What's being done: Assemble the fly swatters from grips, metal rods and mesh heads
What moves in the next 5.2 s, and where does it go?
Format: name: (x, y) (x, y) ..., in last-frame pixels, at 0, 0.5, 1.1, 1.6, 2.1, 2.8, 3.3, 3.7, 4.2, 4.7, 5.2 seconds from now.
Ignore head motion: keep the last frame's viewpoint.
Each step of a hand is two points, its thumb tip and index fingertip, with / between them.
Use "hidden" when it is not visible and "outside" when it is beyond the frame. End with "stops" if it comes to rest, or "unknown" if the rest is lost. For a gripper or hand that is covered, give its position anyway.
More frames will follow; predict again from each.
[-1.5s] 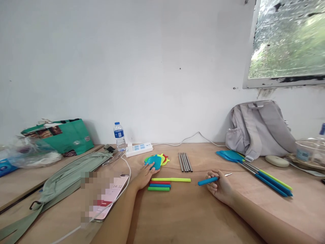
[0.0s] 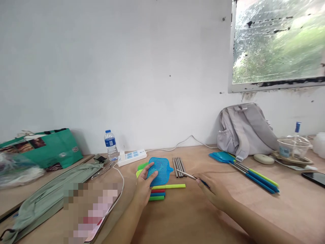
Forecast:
metal rod with blue grip: (196, 179) (196, 179) (200, 179) (205, 184) (204, 185) (251, 167) (257, 172) stops
blue mesh swatter head: (159, 171) (162, 172) (163, 175) (171, 191) (170, 191) (224, 155) stops
yellow-green grip: (176, 186) (176, 186) (176, 186) (176, 186) (176, 186) (176, 186) (176, 186) (175, 186) (179, 180) (178, 178) (183, 187)
metal rod: (183, 166) (183, 166) (183, 166) (183, 166) (183, 166) (183, 166) (183, 166) (183, 166) (198, 164) (219, 180) (214, 184)
left hand: (157, 169)/(152, 162) (160, 172)/(156, 164) (162, 175)/(156, 164) (177, 193)/(174, 187) (176, 194)/(171, 185) (135, 168)/(138, 167) (140, 176)/(144, 170) (169, 185)/(172, 180) (176, 183)/(178, 181) (173, 183)/(177, 180) (176, 192)/(182, 186)
right hand: (198, 180)/(193, 180) (198, 182)/(191, 180) (201, 181)/(196, 182) (202, 189)/(200, 189) (203, 191)/(199, 185) (252, 168)/(247, 165) (201, 176)/(195, 173) (189, 174)/(187, 175) (200, 168)/(203, 169) (218, 170)/(211, 182) (208, 176)/(209, 188)

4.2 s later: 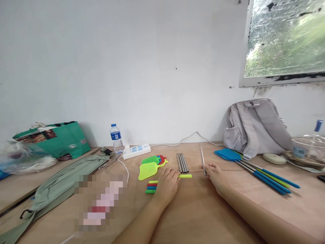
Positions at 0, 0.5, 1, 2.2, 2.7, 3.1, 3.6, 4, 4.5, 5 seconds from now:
yellow-green grip: (183, 176) (182, 174) (187, 183) (197, 200) (200, 200) (199, 185) (207, 173) (210, 166) (213, 173) (218, 174)
metal rod: (203, 161) (226, 179) (220, 182) (222, 194) (225, 195) (221, 188) (239, 178) (227, 185) (212, 183) (204, 162)
yellow-green mesh swatter head: (148, 171) (148, 171) (148, 171) (148, 171) (148, 171) (148, 171) (149, 169) (150, 170) (147, 162) (155, 173)
left hand: (179, 179)/(182, 177) (176, 179)/(181, 176) (180, 187)/(185, 182) (195, 208)/(196, 203) (198, 207)/(196, 204) (198, 188)/(192, 182) (144, 175)/(147, 162) (149, 177)/(150, 167) (141, 164)/(143, 162) (152, 162)/(153, 162)
right hand: (204, 165)/(208, 167) (225, 169)/(216, 180) (214, 174)/(213, 185) (203, 187)/(193, 198) (203, 189)/(195, 198) (203, 178)/(198, 187) (216, 167)/(215, 170) (211, 174)/(212, 171) (212, 175)/(210, 172) (212, 175)/(209, 170)

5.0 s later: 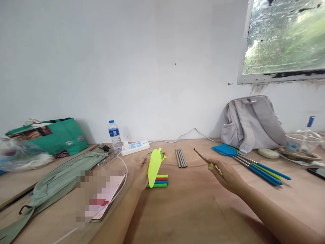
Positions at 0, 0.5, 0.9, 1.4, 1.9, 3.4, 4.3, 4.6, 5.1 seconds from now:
yellow-green grip: (215, 167) (213, 170) (213, 169) (212, 171) (213, 174) (240, 153) (273, 170) (269, 169) (269, 169)
metal rod: (202, 157) (195, 168) (195, 167) (195, 173) (195, 176) (222, 145) (245, 156) stops
yellow-green mesh swatter head: (154, 167) (167, 182) (168, 182) (166, 183) (166, 185) (201, 137) (227, 148) stops
left hand: (152, 157)/(153, 157) (164, 166)/(163, 165) (164, 166)/(163, 166) (166, 166)/(161, 166) (164, 168)/(160, 168) (145, 160)/(144, 160) (155, 177)/(161, 178) (156, 179)/(161, 179) (159, 184)/(162, 186)
right hand: (210, 169)/(206, 164) (210, 173)/(202, 166) (210, 172)/(203, 167) (212, 174)/(205, 170) (210, 177)/(207, 175) (234, 155)/(231, 152) (242, 159)/(240, 156) (195, 176)/(189, 170) (188, 169)/(186, 168)

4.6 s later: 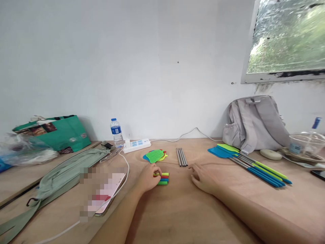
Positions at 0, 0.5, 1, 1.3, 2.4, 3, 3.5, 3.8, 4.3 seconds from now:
green grip: (161, 183) (161, 183) (164, 187) (165, 189) (176, 184) (178, 184) (177, 186) (178, 187) (182, 191)
metal rod: (184, 157) (183, 157) (186, 158) (194, 154) (214, 184) (213, 185) (213, 185) (213, 184) (212, 182)
left hand: (157, 177)/(161, 177) (160, 182)/(163, 184) (166, 191)/(169, 191) (167, 192)/(172, 193) (182, 186)/(183, 183) (186, 186)/(183, 185) (185, 189)/(183, 185) (185, 191)/(183, 188) (188, 195)/(186, 191)
right hand: (195, 175)/(190, 169) (189, 168)/(186, 167) (189, 164)/(192, 165) (199, 156)/(198, 161) (197, 182)/(192, 181) (196, 181)/(188, 180) (196, 186)/(187, 179) (196, 185)/(186, 180) (195, 177)/(187, 181)

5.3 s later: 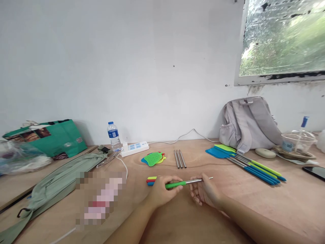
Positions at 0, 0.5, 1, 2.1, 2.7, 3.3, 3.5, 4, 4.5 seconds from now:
green grip: (176, 185) (179, 188) (187, 187) (208, 179) (203, 179) (205, 169) (204, 170) (206, 170) (211, 166)
metal rod: (198, 180) (201, 185) (211, 175) (210, 157) (194, 168) (184, 160) (183, 164) (183, 167) (188, 165)
green mesh swatter head: (153, 159) (153, 159) (153, 159) (153, 158) (150, 159) (155, 163) (156, 163) (158, 165) (160, 165)
left hand: (181, 187)/(183, 182) (185, 191)/(187, 188) (176, 178)/(175, 173) (150, 168)/(154, 166) (145, 160)/(143, 151) (152, 161)/(147, 150) (152, 162)/(147, 150) (155, 163)/(149, 152) (160, 164)/(159, 158)
right hand: (195, 175)/(193, 185) (194, 181)/(197, 194) (194, 176)/(192, 181) (203, 160)/(203, 174) (201, 182)/(202, 182) (206, 173)/(202, 170) (205, 175)/(200, 171) (208, 174)/(201, 170) (210, 170)/(206, 168)

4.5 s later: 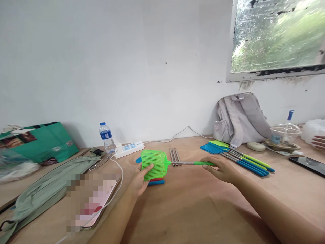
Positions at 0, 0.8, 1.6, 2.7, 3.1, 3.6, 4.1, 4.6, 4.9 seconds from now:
green grip: (205, 163) (208, 167) (206, 175) (225, 155) (244, 156) (253, 162) stops
metal rod: (183, 163) (186, 168) (191, 177) (210, 149) (234, 151) stops
green mesh swatter head: (154, 165) (157, 169) (161, 181) (191, 142) (217, 143) stops
metal rod: (178, 156) (178, 156) (178, 156) (178, 156) (178, 156) (178, 156) (177, 157) (189, 159) (202, 155)
left hand: (154, 164)/(153, 158) (162, 174)/(163, 170) (167, 184)/(169, 184) (153, 168)/(151, 162) (154, 170)/(153, 165) (154, 173)/(156, 169) (154, 175)/(157, 177) (156, 183)/(160, 184) (159, 186)/(162, 186)
right hand: (204, 167)/(201, 165) (206, 168)/(205, 171) (206, 173)/(212, 183) (219, 156)/(221, 153) (240, 156)/(241, 154) (213, 159)/(210, 158) (183, 167)/(180, 165) (190, 161)/(192, 161) (200, 155)/(200, 159)

